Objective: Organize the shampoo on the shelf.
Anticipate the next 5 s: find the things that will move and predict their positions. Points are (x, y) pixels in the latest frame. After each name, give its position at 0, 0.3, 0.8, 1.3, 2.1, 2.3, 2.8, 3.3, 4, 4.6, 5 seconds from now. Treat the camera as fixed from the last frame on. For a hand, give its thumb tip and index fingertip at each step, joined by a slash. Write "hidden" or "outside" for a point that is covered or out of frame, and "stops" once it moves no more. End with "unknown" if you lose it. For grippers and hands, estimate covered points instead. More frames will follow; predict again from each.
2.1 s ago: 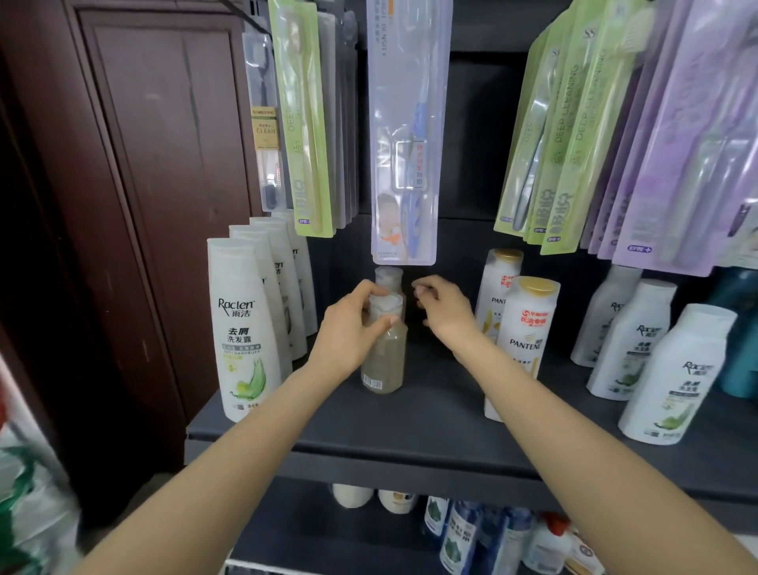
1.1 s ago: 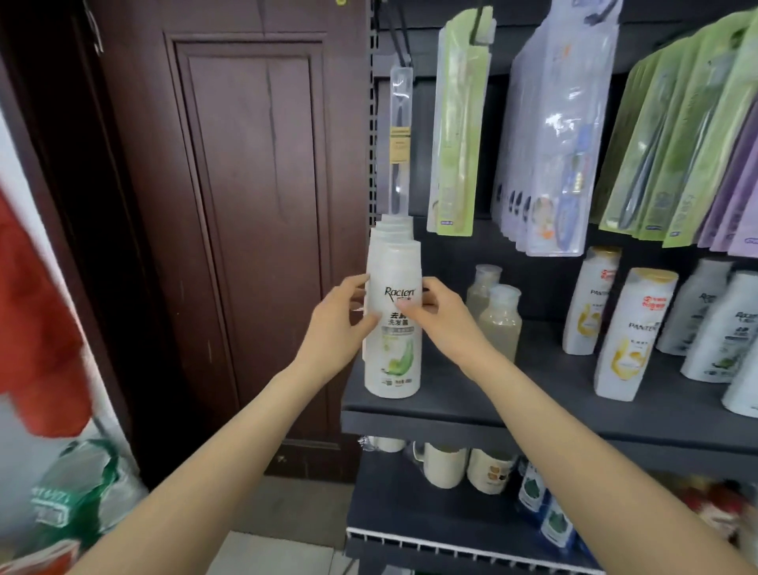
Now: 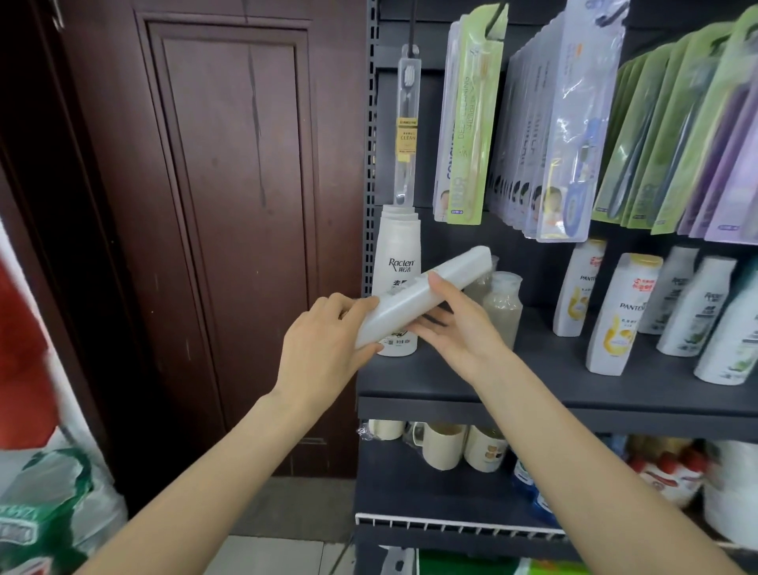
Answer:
white Raclen shampoo bottle with lime-green graphic: (418, 299) (430, 302) (432, 303) (425, 293) (408, 307) (402, 307) (398, 308) (398, 308) (398, 307) (400, 279) (400, 279)
white Raclen shampoo bottle with tan graphic: (398, 273) (398, 273) (398, 273) (398, 273) (398, 273) (398, 273) (398, 273) (398, 273) (462, 305) (465, 355) (419, 329)
left hand: (373, 353)/(367, 301) (373, 360)/(371, 299) (372, 366)/(365, 299) (399, 351)/(396, 302) (400, 319)/(390, 273) (394, 317)/(385, 273) (368, 267)/(372, 231) (409, 253)/(407, 224) (407, 254)/(405, 219) (502, 374)/(474, 328) (418, 390)/(384, 321)
right hand: (424, 280)/(421, 279) (445, 290)/(443, 272) (453, 298)/(444, 261) (435, 283)/(435, 268) (405, 294)/(415, 273) (399, 292)/(410, 271) (427, 256)/(421, 255) (405, 242)/(399, 224) (468, 253)/(468, 244) (524, 280)/(505, 268) (391, 308)/(443, 282)

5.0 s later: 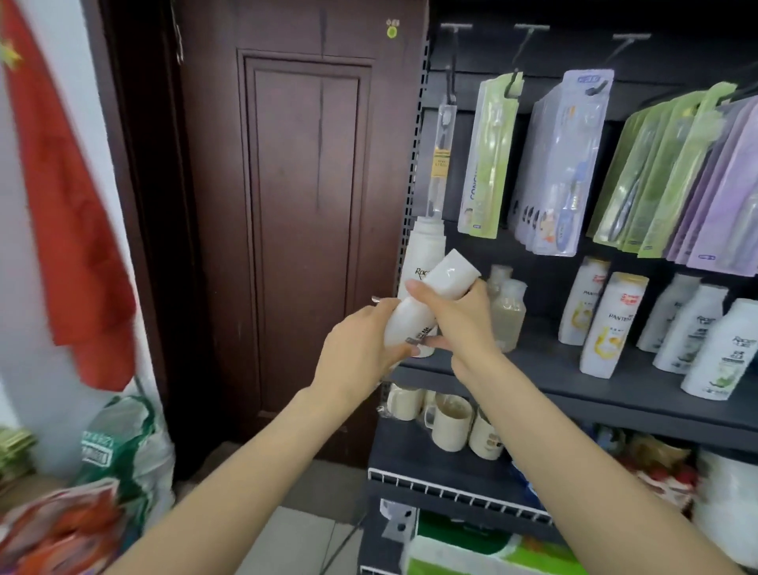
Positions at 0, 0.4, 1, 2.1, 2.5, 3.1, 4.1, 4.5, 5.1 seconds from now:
white Raclen shampoo bottle with lime-green graphic: (422, 263) (422, 263) (422, 263) (422, 263) (422, 263) (411, 293) stops
white Raclen shampoo bottle with tan graphic: (426, 303) (275, 288) (222, 268) (226, 256) (272, 259) (356, 249) (376, 262) stops
left hand: (419, 341)/(402, 293) (294, 349)/(307, 301) (264, 328)/(267, 275) (289, 314)/(305, 275) (343, 272)/(339, 254) (393, 259)/(390, 243) (410, 263)/(408, 241) (410, 258)/(411, 216) (411, 255)/(417, 220)
right hand: (406, 282)/(447, 272) (342, 263)/(364, 258) (312, 271)/(330, 253) (305, 240)/(339, 242) (348, 242)/(364, 241) (415, 239)/(422, 231) stops

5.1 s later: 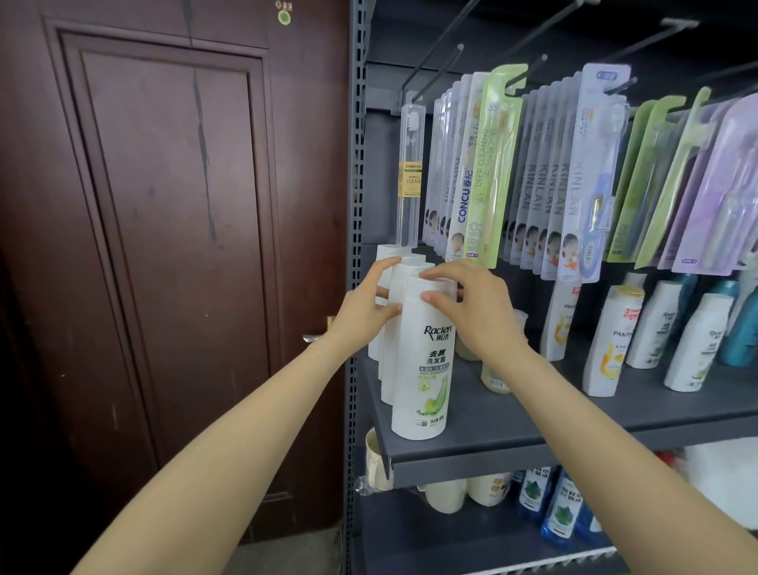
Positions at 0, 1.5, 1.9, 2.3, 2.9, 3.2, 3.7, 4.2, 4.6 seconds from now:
white Raclen shampoo bottle with tan graphic: (393, 332) (341, 314) stops
white Raclen shampoo bottle with dark-green graphic: hidden (351, 304) (328, 292) (260, 287) (224, 305) (236, 305) (230, 297) (238, 289) (252, 289)
left hand: (402, 303)/(401, 256) (398, 272)/(391, 257) (374, 259)/(363, 246) (309, 244)/(298, 227) (259, 328)/(272, 312) (277, 335)/(270, 310) (255, 354)/(267, 288) (256, 347)/(254, 277) (266, 333)/(282, 294)
right hand: (422, 291)/(419, 272) (401, 263)/(406, 256) (398, 263)/(402, 258) (303, 265)/(322, 244) (281, 275)/(294, 273) (265, 282)/(289, 288) (283, 275)/(299, 271) (298, 285)/(302, 268) (298, 273)/(298, 273)

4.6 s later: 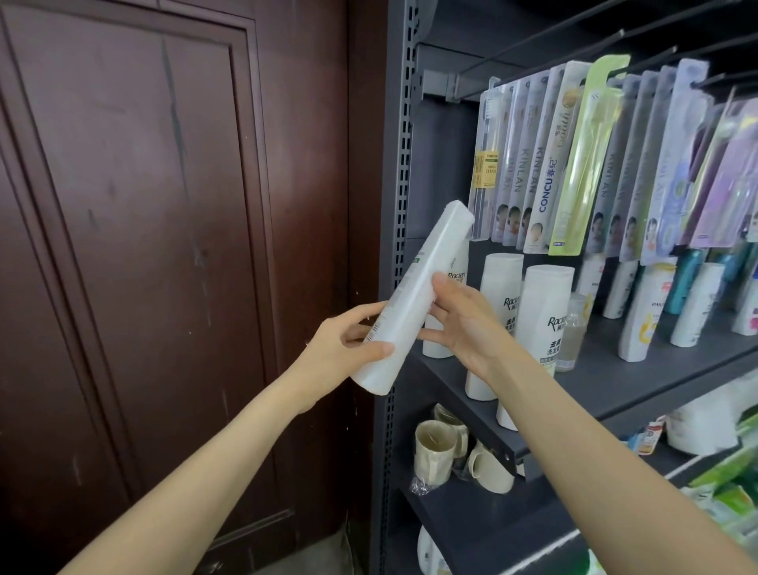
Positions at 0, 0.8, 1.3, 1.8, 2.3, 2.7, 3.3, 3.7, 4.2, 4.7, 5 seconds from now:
white Raclen shampoo bottle with dark-green graphic: (415, 299) (459, 262) (483, 281) (478, 295) (480, 296) (471, 270) stops
white Raclen shampoo bottle with dark-green graphic: (450, 290) (450, 290) (450, 290) (450, 290) (450, 290) (451, 289) (437, 284) (423, 284) (414, 302) (413, 310) (409, 309)
left hand: (394, 346)/(395, 301) (448, 269)/(428, 229) (474, 290)/(454, 256) (472, 307)/(455, 274) (461, 288)/(452, 267) (435, 259)/(451, 230) (432, 270)/(423, 234) (423, 267)/(416, 223) (409, 276)/(393, 214) (403, 347)/(388, 269) (398, 351)/(380, 282)
right hand: (430, 276)/(409, 276) (463, 232)/(471, 212) (490, 255)/(486, 255) (492, 260)/(487, 251) (494, 263)/(490, 250) (494, 263)/(489, 249) (491, 261)/(488, 248) (440, 256)/(438, 234) (403, 298)/(410, 275) (409, 287)/(419, 276) (411, 288)/(412, 277)

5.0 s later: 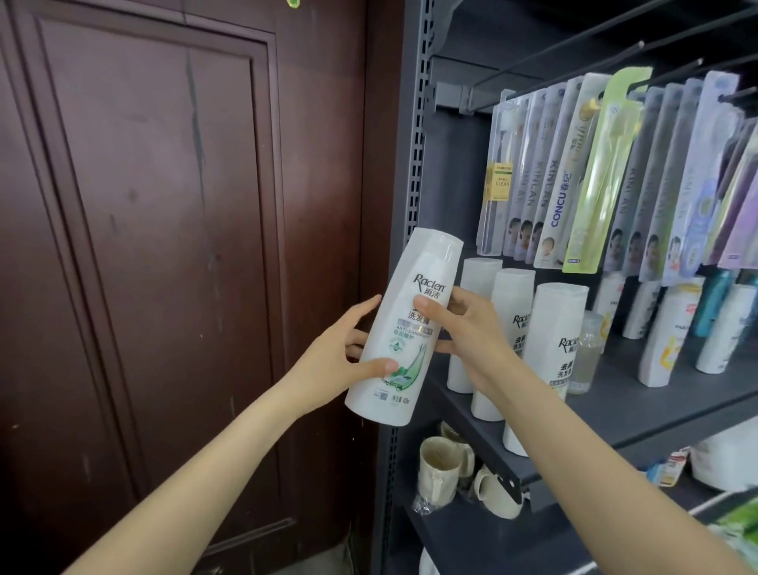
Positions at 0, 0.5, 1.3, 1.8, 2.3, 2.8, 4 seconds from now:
white Raclen shampoo bottle with dark-green graphic: (405, 327) (414, 303) (415, 297) (418, 305) (434, 275) (438, 280) (456, 291)
left hand: (399, 366)/(384, 295) (403, 354)/(394, 280) (386, 372)/(384, 293) (405, 356)/(407, 306) (435, 296)/(423, 262) (442, 299)/(428, 274) (456, 281)/(459, 250)
right hand: (415, 302)/(417, 290) (404, 280)/(407, 282) (432, 290)/(419, 268) (420, 280)/(441, 264) (446, 255)/(453, 235) (479, 277)/(479, 257) (504, 276)/(496, 266)

